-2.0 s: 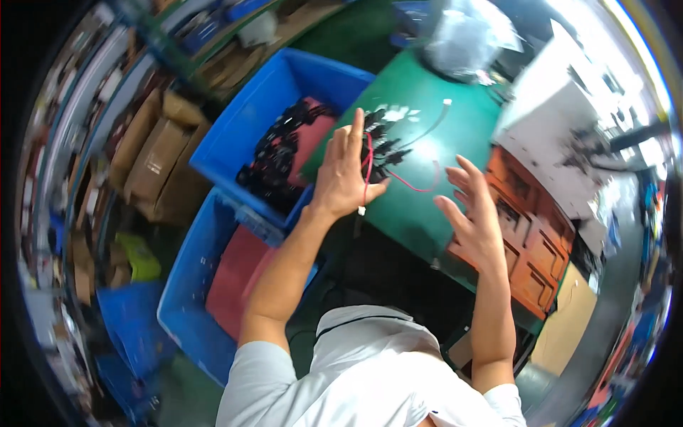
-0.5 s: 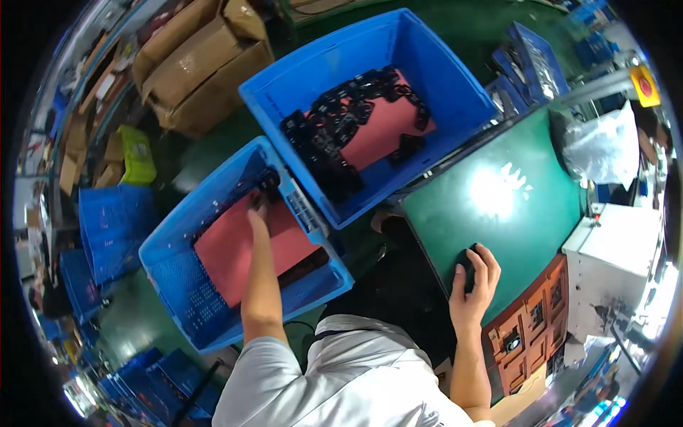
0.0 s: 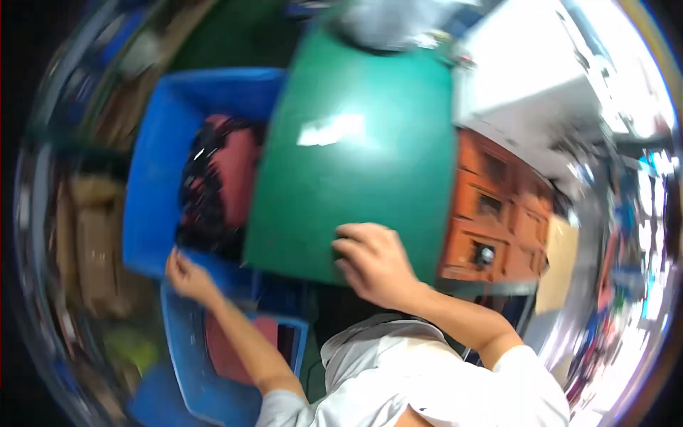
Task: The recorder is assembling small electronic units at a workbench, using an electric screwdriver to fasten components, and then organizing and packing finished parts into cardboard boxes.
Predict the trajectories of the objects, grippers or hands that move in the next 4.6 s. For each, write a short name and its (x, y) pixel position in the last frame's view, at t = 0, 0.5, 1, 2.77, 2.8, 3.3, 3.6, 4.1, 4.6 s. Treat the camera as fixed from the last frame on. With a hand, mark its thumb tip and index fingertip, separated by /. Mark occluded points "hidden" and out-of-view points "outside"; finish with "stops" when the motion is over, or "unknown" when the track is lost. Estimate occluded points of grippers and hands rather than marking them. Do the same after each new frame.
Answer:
left hand: (174, 257)/(169, 251) (131, 232)/(130, 226) (87, 89)/(89, 85) (318, 74)/(322, 65) (318, 73)/(322, 64) (309, 85)/(312, 77) (302, 77)/(295, 71) (310, 90)/(302, 87) (519, 282)/(524, 273)
right hand: (347, 262)/(343, 244) (269, 325)/(257, 272) (276, 337)/(251, 341) (536, 317)/(547, 311) (536, 315)/(547, 311) (532, 317)/(539, 318) (534, 317)/(541, 318) (529, 320)/(536, 322) (554, 274)/(564, 288)

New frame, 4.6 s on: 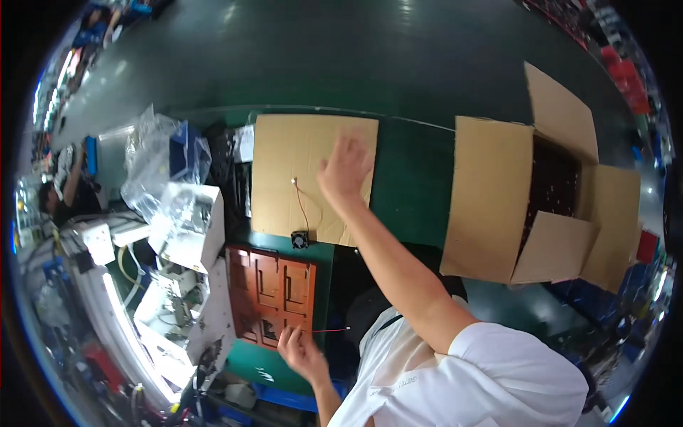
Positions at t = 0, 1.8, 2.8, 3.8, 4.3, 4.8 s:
flat cardboard sheet: (313, 176) (392, 10) stops
small black fan with red wire: (300, 239) (320, 218) (296, 180) stops
large cardboard box of fans: (539, 197) (539, 197) (549, 211) (518, 196) stops
left hand: (303, 338)/(298, 330) (332, 212)/(328, 206) (553, 249)/(563, 236) (505, 276)/(520, 266) stops
right hand: (324, 164)/(345, 129) (425, 40)/(436, 36) (556, 331)/(562, 314) (532, 250)/(553, 212) (539, 242)/(547, 222) (543, 236)/(544, 222)

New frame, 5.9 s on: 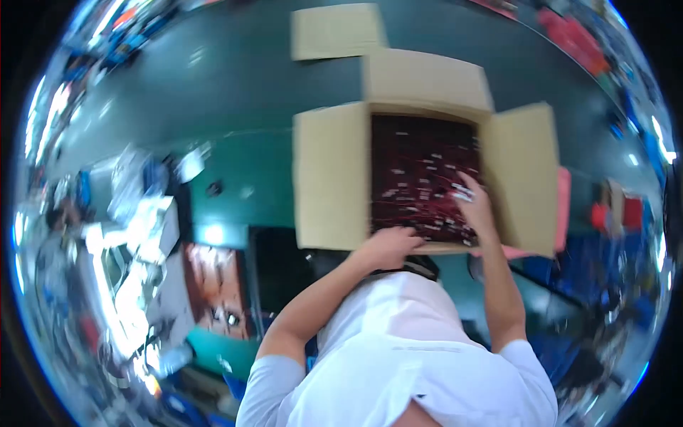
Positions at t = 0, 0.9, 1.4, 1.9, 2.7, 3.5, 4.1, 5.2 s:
bunch of black fans with red wires: (443, 194) (450, 194) (465, 192) (495, 181) (547, 102) (242, 120) (211, 211) (219, 199)
left hand: (401, 255)/(419, 243) (399, 255)/(419, 238) (415, 259)/(420, 235) (422, 246)/(423, 227) (401, 195)/(404, 182) (248, 160)/(266, 144) (205, 225)/(202, 220) (252, 217)/(251, 205)
right hand: (455, 195)/(458, 174) (470, 171)/(474, 178) (497, 154)/(496, 180) (545, 130)/(541, 144) unknown

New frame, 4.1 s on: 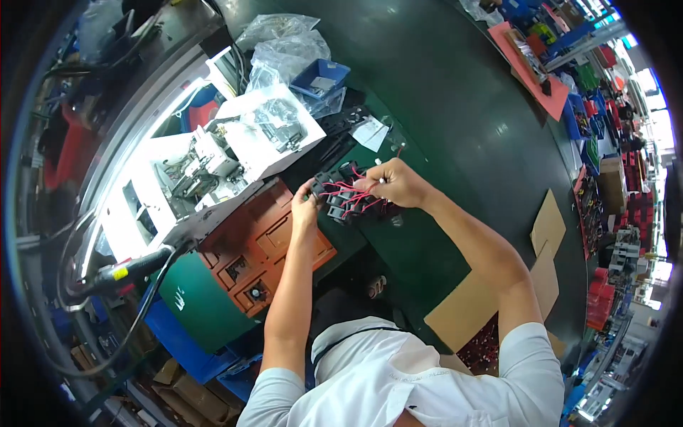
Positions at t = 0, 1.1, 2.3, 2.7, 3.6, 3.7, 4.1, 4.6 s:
bunch of black fans with red wires: hidden hidden (478, 333) (484, 336) (497, 347) (505, 351) (534, 364) (569, 360)
left hand: (318, 190)/(317, 180) (391, 251)/(400, 242) (436, 280)/(443, 272) (428, 266)/(436, 259) (374, 195)/(382, 183) (369, 193)/(376, 182) (364, 193)/(372, 183) (369, 198)/(375, 186)
right hand: (362, 189)/(379, 193) (552, 296)/(563, 282) (487, 343)/(487, 340) (502, 342)/(507, 340) (527, 358)/(523, 358) (535, 361)/(531, 361) (566, 370)/(563, 369) (604, 369)/(604, 366)

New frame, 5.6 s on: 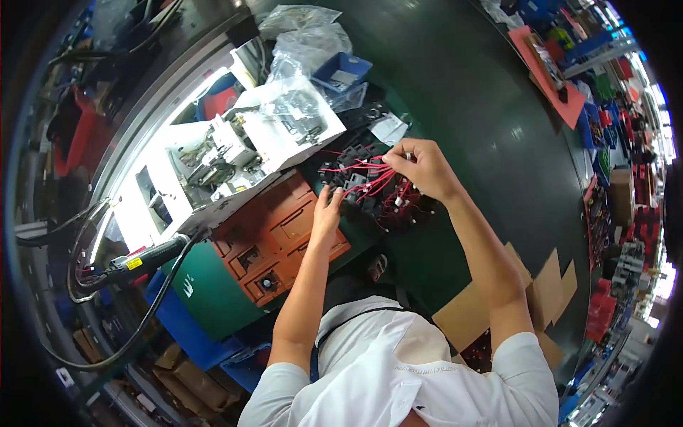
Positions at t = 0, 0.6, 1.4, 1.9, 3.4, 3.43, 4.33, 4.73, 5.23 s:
bunch of black fans with red wires: (359, 177) (358, 162) stops
left hand: (337, 190)/(330, 183) (331, 217)/(309, 200) (210, 308)/(203, 315) (204, 311)/(198, 317) (245, 315)/(241, 314) (247, 315)/(243, 315) (213, 293)/(194, 299) (201, 289)/(181, 287) (194, 288)/(179, 282)
right hand: (388, 158)/(391, 163) (378, 138)/(378, 128) (430, 230)/(441, 224) (429, 234)/(440, 227) (268, 300)/(260, 297) (259, 306)/(252, 306) (248, 332)/(224, 323) (237, 334)/(227, 328) (232, 331)/(223, 328)

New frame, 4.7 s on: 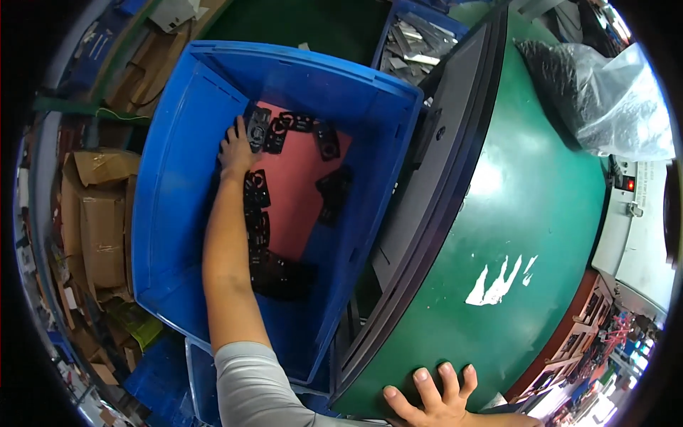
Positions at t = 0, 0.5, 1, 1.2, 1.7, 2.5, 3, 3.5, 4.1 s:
handful of black metal brackets: (243, 139) (255, 129) (244, 125) (244, 130) (574, 363) (590, 322) stops
handful of black metal brackets: hidden hidden hidden hidden hidden hidden hidden (251, 217) (249, 199)
left hand: (268, 157)/(245, 115) (259, 142)/(253, 108) (240, 140)/(243, 116) (227, 141)/(237, 117) (557, 382)/(602, 345) (606, 329)/(627, 291) (599, 342)/(638, 218) (264, 220)/(229, 200) (254, 204)/(240, 193)
right hand: (394, 407)/(386, 387) (400, 404)/(385, 389) (382, 402)/(376, 383) (378, 398)/(376, 376) (373, 385)/(392, 370) (498, 406)/(495, 370) outside (380, 398)/(414, 359) (375, 404)/(411, 356)

